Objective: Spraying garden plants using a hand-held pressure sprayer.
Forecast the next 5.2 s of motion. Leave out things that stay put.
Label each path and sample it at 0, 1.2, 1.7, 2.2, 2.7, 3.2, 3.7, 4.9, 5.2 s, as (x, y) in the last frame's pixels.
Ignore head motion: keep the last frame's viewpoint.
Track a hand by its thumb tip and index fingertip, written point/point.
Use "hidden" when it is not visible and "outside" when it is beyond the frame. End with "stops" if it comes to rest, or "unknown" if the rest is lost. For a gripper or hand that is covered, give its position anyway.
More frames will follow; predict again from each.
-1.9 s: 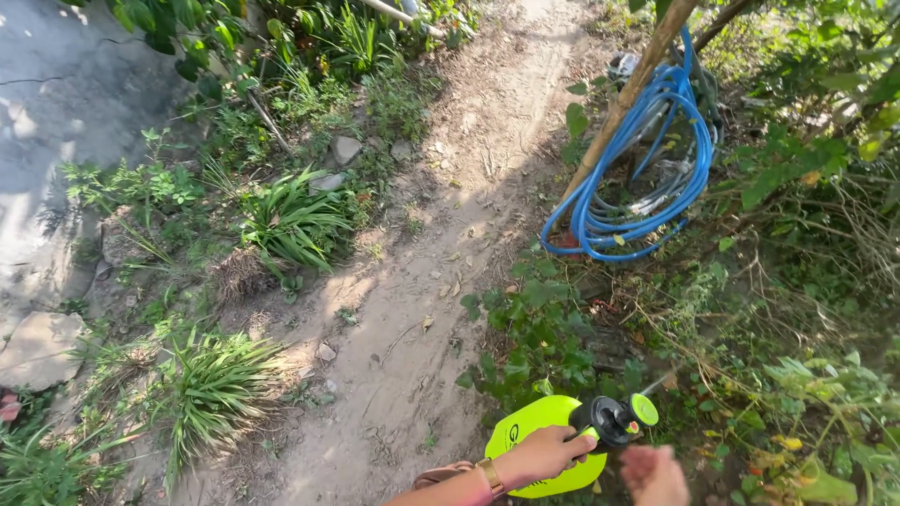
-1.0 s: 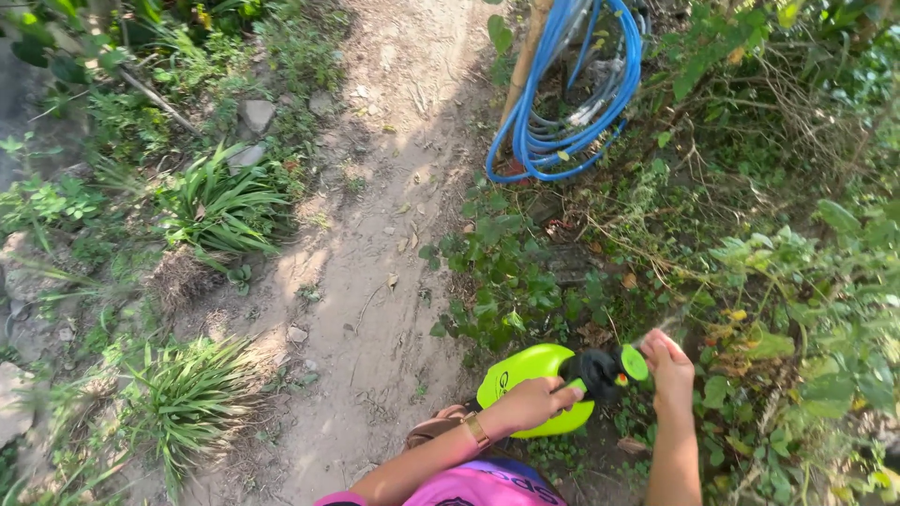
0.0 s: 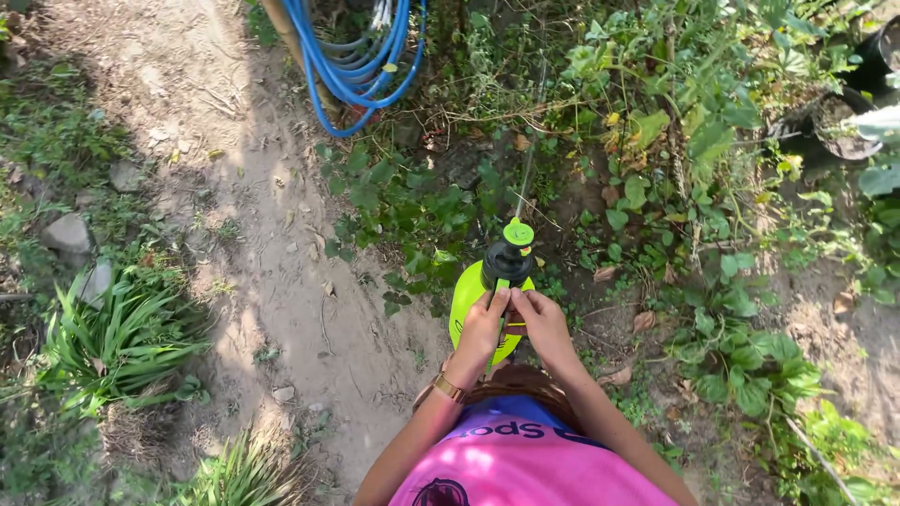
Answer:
lime-green pressure sprayer with black top: (495, 291) (502, 305) (523, 293) (542, 291) (562, 293) (562, 294) (608, 366) outside outside
left hand: (502, 286)/(507, 308) (537, 325)/(508, 323) (556, 324)/(522, 315) (567, 334)/(535, 319) (562, 333)/(541, 321) (568, 321)/(558, 324) (632, 448)/(603, 377) (605, 494)/(606, 458) (605, 471)/(604, 433)
right hand: (516, 290)/(507, 310) (535, 272)/(548, 279) (579, 258)/(575, 275) (608, 255)/(603, 271) (634, 255)/(624, 272) (586, 342)/(564, 335) (619, 375)/(586, 376) outside outside

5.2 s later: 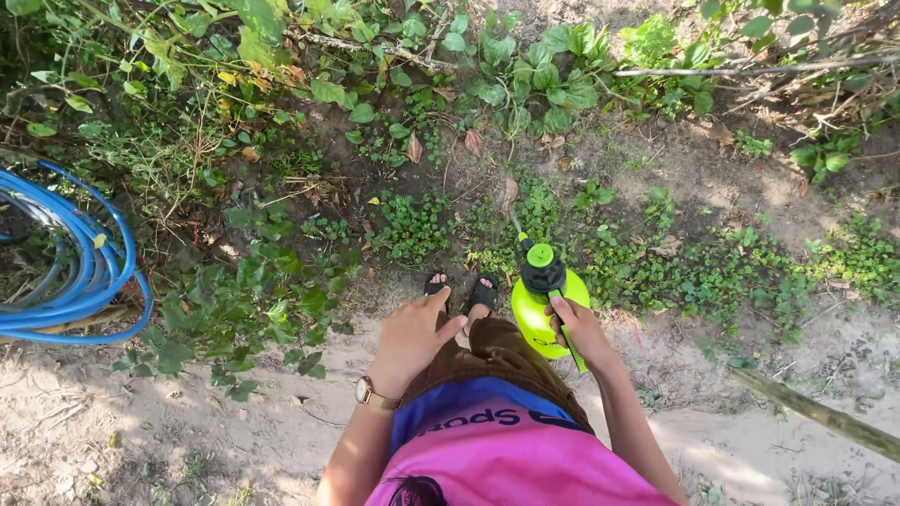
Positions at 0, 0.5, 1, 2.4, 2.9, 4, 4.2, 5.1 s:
lime-green pressure sprayer with black top: (548, 299) (548, 291) (515, 280) (552, 285) (551, 306) (544, 310) (561, 313) (528, 295)
left hand: (462, 319)/(448, 292) (454, 321)/(440, 294) (445, 322)/(429, 295) (459, 319)/(445, 290) (458, 321)/(447, 294) (455, 327)/(443, 300) stops
right hand: (556, 294)/(546, 313) (558, 287)/(545, 306) (524, 278)/(517, 297) (564, 281)/(551, 298) (561, 300)/(549, 316) (548, 305)/(542, 321) (575, 300)/(561, 316) (536, 290)/(529, 306)

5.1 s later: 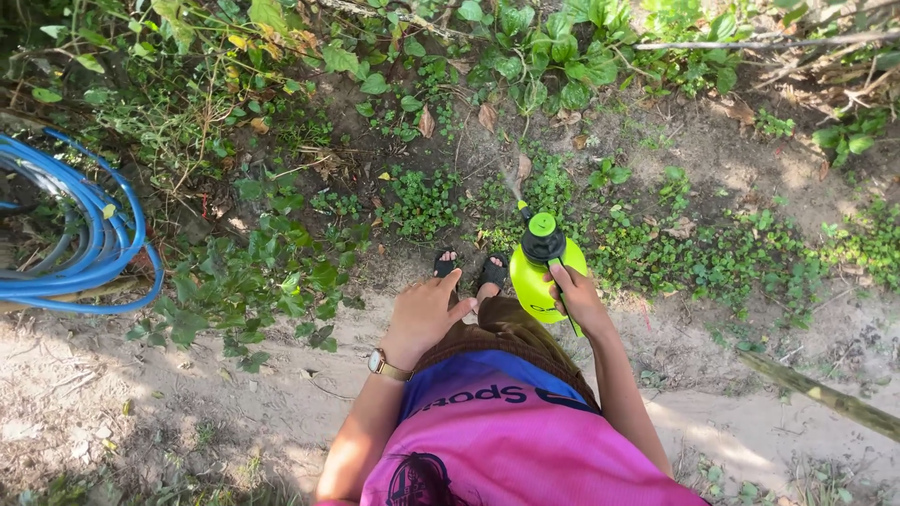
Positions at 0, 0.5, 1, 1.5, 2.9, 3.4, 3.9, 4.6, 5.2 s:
lime-green pressure sprayer with black top: (547, 270) (547, 272) (537, 268) (538, 270) (556, 279) (594, 313) (566, 294) (539, 281) (585, 301)
left hand: (471, 300)/(457, 273) (465, 297)/(449, 272) (469, 296)/(453, 270) (465, 300)/(448, 274) (463, 297)/(446, 273) (471, 297)/(456, 272) (475, 298)/(463, 273) (524, 305)/(515, 281) (507, 307)/(501, 281)
right hand: (556, 265)/(547, 281) (553, 271)/(545, 288) (546, 269)/(537, 287) (547, 272)/(538, 290) (561, 279)/(556, 296) (605, 300)/(594, 317) (570, 291)/(564, 307) (543, 283)/(540, 300) (598, 286)/(585, 302)

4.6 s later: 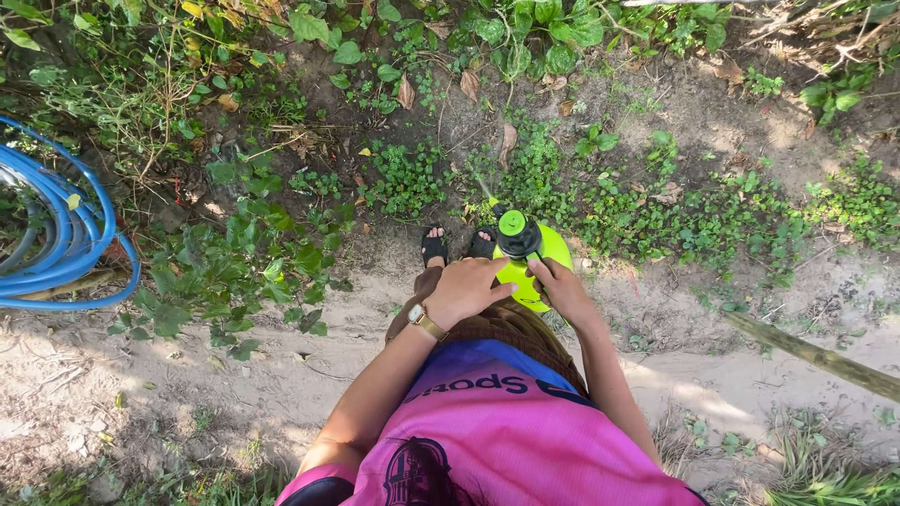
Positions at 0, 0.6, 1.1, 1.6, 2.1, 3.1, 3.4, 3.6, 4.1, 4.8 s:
lime-green pressure sprayer with black top: (529, 257) (576, 275) (553, 281) (559, 263) (533, 242) (513, 251) (492, 247) (510, 248) (553, 306) (545, 397)
left hand: (515, 284)/(505, 259) (497, 287)/(490, 260) (492, 286)/(486, 262) (488, 286)/(479, 263) (486, 282)/(476, 260) (479, 276)/(469, 253) (461, 271)/(451, 252) (461, 278)/(450, 257) (465, 279)/(459, 260) (527, 301)/(520, 277)
right hand: (533, 259)/(531, 276) (588, 259)/(575, 275) (552, 276)/(550, 290) (568, 250)/(559, 267) (544, 242)/(537, 258) (517, 259)/(521, 275) (498, 251)/(505, 268) (508, 252)/(515, 270) (546, 301)/(543, 317) (565, 403)/(543, 403)

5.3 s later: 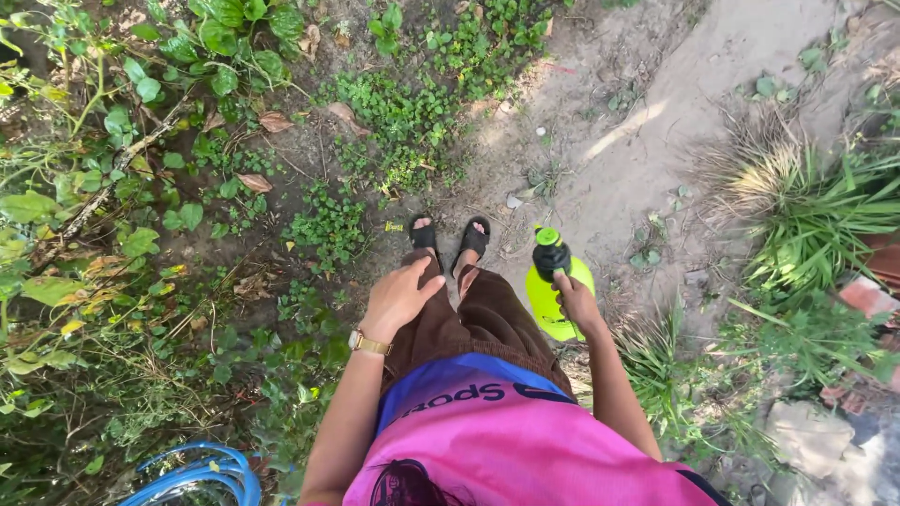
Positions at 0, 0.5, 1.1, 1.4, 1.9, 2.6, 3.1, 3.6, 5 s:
lime-green pressure sprayer with black top: (558, 284) (552, 281) (533, 268) (527, 271) (530, 259) (501, 255) (503, 269) (519, 264) (572, 261)
left hand: (437, 279)/(426, 262) (426, 265)/(416, 247) (423, 275)/(414, 258) (420, 278)/(411, 260) (412, 284)/(404, 265) (413, 286)/(406, 266) (412, 288)/(405, 268) (416, 288)/(409, 269) (434, 288)/(423, 268)
right hand: (558, 272)/(555, 288) (541, 275)/(544, 291) (531, 260)/(532, 277) (516, 271)/(525, 288) (531, 251)/(530, 268) (500, 249)/(503, 265) (490, 268)/(503, 283) (511, 262)/(517, 277) (594, 254)/(578, 268)

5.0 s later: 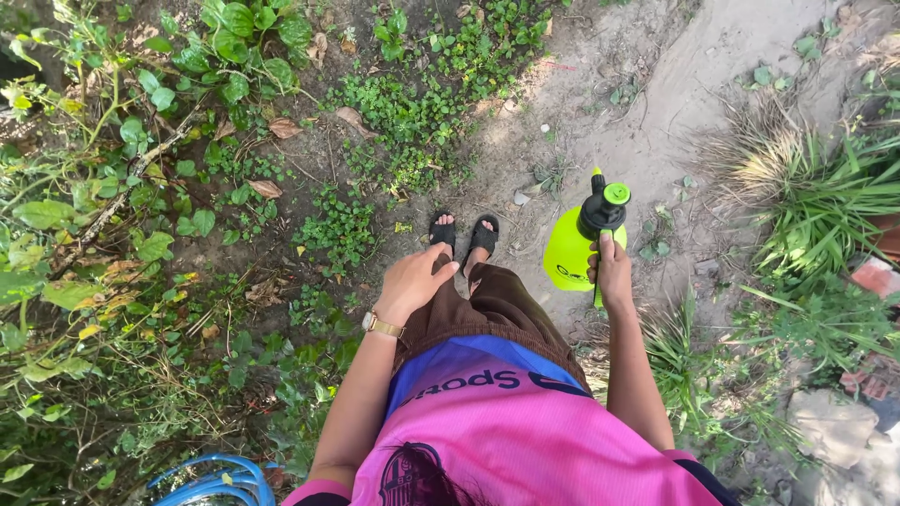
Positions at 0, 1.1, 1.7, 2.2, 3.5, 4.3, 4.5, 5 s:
lime-green pressure sprayer with black top: (586, 240) (580, 258) (562, 274) (588, 240) (603, 203) (627, 129) (652, 80) (618, 106)
left hand: (454, 264)/(442, 248) (450, 263)/(440, 246) (455, 264)/(444, 246) (459, 261)/(448, 243) (604, 237)/(595, 212) (650, 136)/(634, 144) (646, 96)/(638, 106) (629, 92)/(614, 115)
right hand: (608, 232)/(592, 248) (589, 245)/(579, 262) (568, 259)/(561, 277) (597, 233)/(585, 249) (615, 196)/(598, 213) (641, 122)/(623, 147) (671, 81)/(650, 104) (629, 100)/(617, 126)

